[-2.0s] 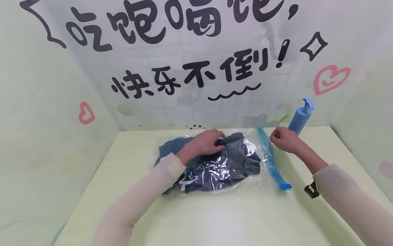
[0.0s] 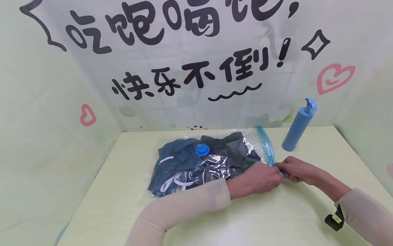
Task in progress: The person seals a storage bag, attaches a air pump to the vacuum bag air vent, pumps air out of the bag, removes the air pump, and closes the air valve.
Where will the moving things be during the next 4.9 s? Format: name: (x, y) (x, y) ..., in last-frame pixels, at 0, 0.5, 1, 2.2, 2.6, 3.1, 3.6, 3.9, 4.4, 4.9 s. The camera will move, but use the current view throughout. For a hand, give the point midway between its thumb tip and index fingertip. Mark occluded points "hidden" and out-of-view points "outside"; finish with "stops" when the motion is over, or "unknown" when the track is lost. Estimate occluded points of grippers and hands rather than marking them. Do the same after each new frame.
small blue zipper slider clip: (284, 174) (274, 161) (268, 148) (264, 141) (263, 139) (262, 135) (263, 131) stops
left hand: (270, 179) (272, 183) (271, 186) (269, 193) (269, 195) (267, 196) (268, 201) (270, 202) (259, 191) (202, 152)
right hand: (273, 171) (270, 162) (264, 149) (261, 141) (260, 139) (259, 136) (261, 131) (262, 131) unknown

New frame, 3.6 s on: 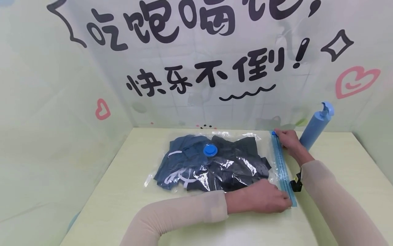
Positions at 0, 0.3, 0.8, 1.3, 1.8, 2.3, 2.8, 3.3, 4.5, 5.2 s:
left hand: (277, 205) (279, 207) (267, 195) (211, 151) (205, 154) (205, 154) unknown

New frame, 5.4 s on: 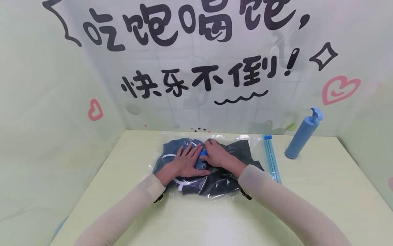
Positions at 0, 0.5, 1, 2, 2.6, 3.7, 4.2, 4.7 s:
round blue valve cap: (204, 154) (204, 154) (203, 156) (204, 154) (213, 152) (278, 151) (296, 154) (313, 156)
right hand: (197, 152) (197, 152) (199, 155) (196, 158) (205, 153) (269, 151) unknown

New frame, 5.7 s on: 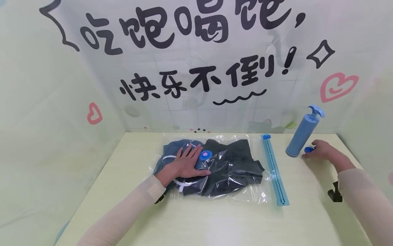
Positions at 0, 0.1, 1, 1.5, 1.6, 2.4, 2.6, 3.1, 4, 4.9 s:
blue hand air pump: (303, 134) (303, 134) (300, 131) (277, 116) (267, 116) (222, 124) (211, 126) (203, 130) (200, 135) (201, 134)

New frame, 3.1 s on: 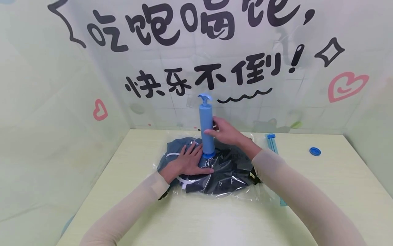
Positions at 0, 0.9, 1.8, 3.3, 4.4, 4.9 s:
left hand: (203, 156) (203, 155) (203, 143) (200, 155) (200, 155) unknown
right hand: (199, 126) (196, 131) (199, 134) (195, 132) (198, 130) (197, 128)

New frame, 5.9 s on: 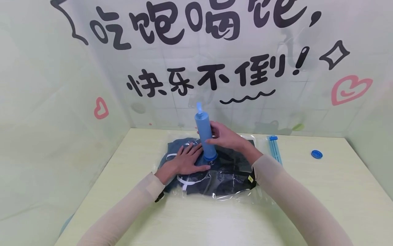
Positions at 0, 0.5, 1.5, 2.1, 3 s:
right hand: (197, 132) (197, 135) (200, 134) (205, 138) (197, 112)

